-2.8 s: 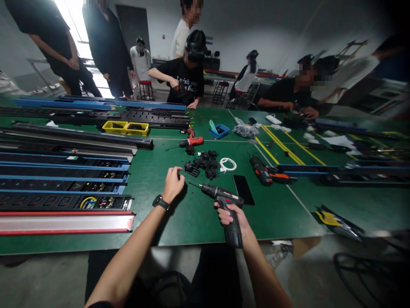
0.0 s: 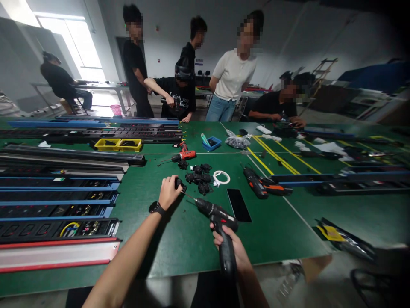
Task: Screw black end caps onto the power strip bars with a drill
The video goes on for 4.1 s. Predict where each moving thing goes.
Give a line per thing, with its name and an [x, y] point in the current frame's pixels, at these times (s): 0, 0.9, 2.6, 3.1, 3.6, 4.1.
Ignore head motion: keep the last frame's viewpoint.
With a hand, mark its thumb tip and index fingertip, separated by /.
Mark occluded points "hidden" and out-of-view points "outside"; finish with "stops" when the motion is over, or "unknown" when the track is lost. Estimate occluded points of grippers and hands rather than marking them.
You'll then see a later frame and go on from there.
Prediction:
black plastic end cap: [180, 185] [144, 235] [141, 235] stops
long red power strip bar: [58, 255] [58, 255] [58, 255] [58, 255] [58, 255] outside
left hand: [180, 185]/[179, 178] [141, 238]/[138, 225] unknown

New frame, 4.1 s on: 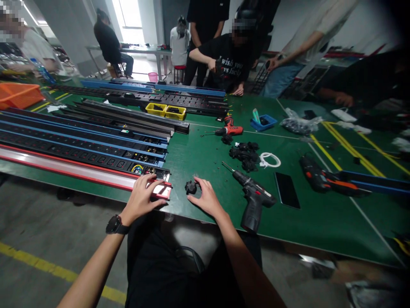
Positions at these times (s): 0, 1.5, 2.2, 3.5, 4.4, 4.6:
long red power strip bar: [80, 171] [106, 172] [88, 170] [38, 177] [38, 171] [42, 170]
left hand: [165, 200]/[164, 181] [197, 203]/[195, 183] [154, 199]/[154, 189] [147, 211]/[142, 205] [138, 207]/[152, 190] [141, 206]/[151, 192]
right hand: [191, 196]/[194, 180] [202, 185]/[203, 186] [208, 187]/[209, 177] [190, 195]/[194, 182] stops

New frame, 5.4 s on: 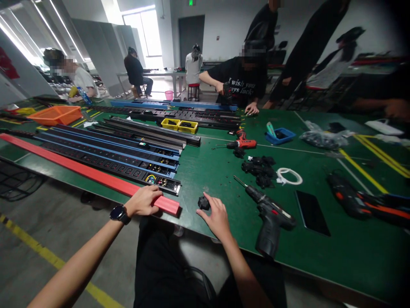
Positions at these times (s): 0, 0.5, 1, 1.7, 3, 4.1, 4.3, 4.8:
black plastic end cap: [204, 203] [207, 202] [211, 210] [206, 207] stops
long red power strip bar: [86, 171] [115, 179] [143, 181] [155, 178] [157, 178] [155, 177] stops
left hand: [157, 207]/[160, 200] [170, 211]/[173, 197] [190, 210]/[191, 196] [205, 216]/[207, 199] [205, 214]/[205, 201] stops
right hand: [200, 209]/[204, 194] [207, 206]/[208, 197] [212, 210]/[210, 204] [205, 208]/[203, 203] [219, 194]/[218, 195] [205, 208]/[204, 206] stops

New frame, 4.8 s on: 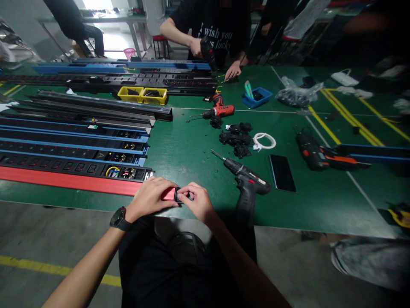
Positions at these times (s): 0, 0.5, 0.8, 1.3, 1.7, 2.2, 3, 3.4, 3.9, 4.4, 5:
black cordless drill: [248, 182] [248, 182] [248, 182] [248, 182] [251, 185] [293, 205] [245, 212] [241, 213] [238, 212] [237, 212] [237, 205]
long red power strip bar: [83, 183] [86, 183] [87, 183] [101, 187] [99, 189] [89, 190] [97, 185] stops
right hand: [180, 196]/[178, 194] [179, 195]/[178, 195] [180, 195]/[176, 194] [258, 198]/[264, 198] [246, 197]/[249, 201] [273, 215]/[257, 196] [253, 226]/[233, 223] [251, 231]/[233, 227] [248, 228]/[230, 226] [248, 227]/[230, 225] [247, 221]/[231, 221]

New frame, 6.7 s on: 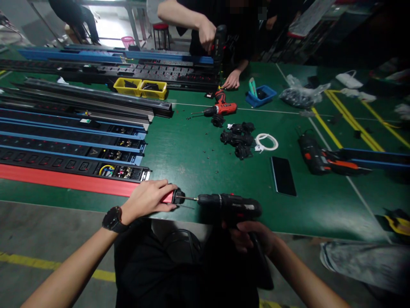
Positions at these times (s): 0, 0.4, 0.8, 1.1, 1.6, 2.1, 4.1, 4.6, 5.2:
right hand: [239, 226]/[228, 227] [238, 225]/[229, 227] [238, 225]/[230, 227] [239, 226]/[232, 227] [237, 227]/[233, 229] [236, 227]/[224, 229] [235, 224]/[224, 225] [233, 234]/[226, 232] [244, 236]/[235, 230]

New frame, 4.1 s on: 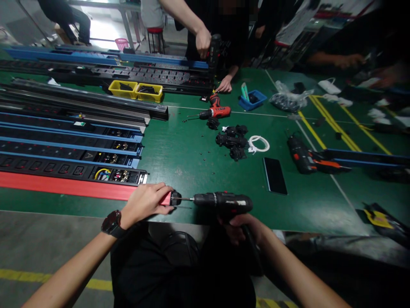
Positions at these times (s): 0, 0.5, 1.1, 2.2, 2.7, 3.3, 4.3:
black cordless drill: [229, 208] [231, 213] [239, 215] [242, 200] stops
long red power strip bar: [80, 188] [78, 187] [77, 195] [118, 198] [113, 199] [110, 198] [86, 198]
right hand: [232, 223]/[222, 225] [231, 233]/[223, 231] [241, 234]/[232, 229] [245, 207]/[233, 200] stops

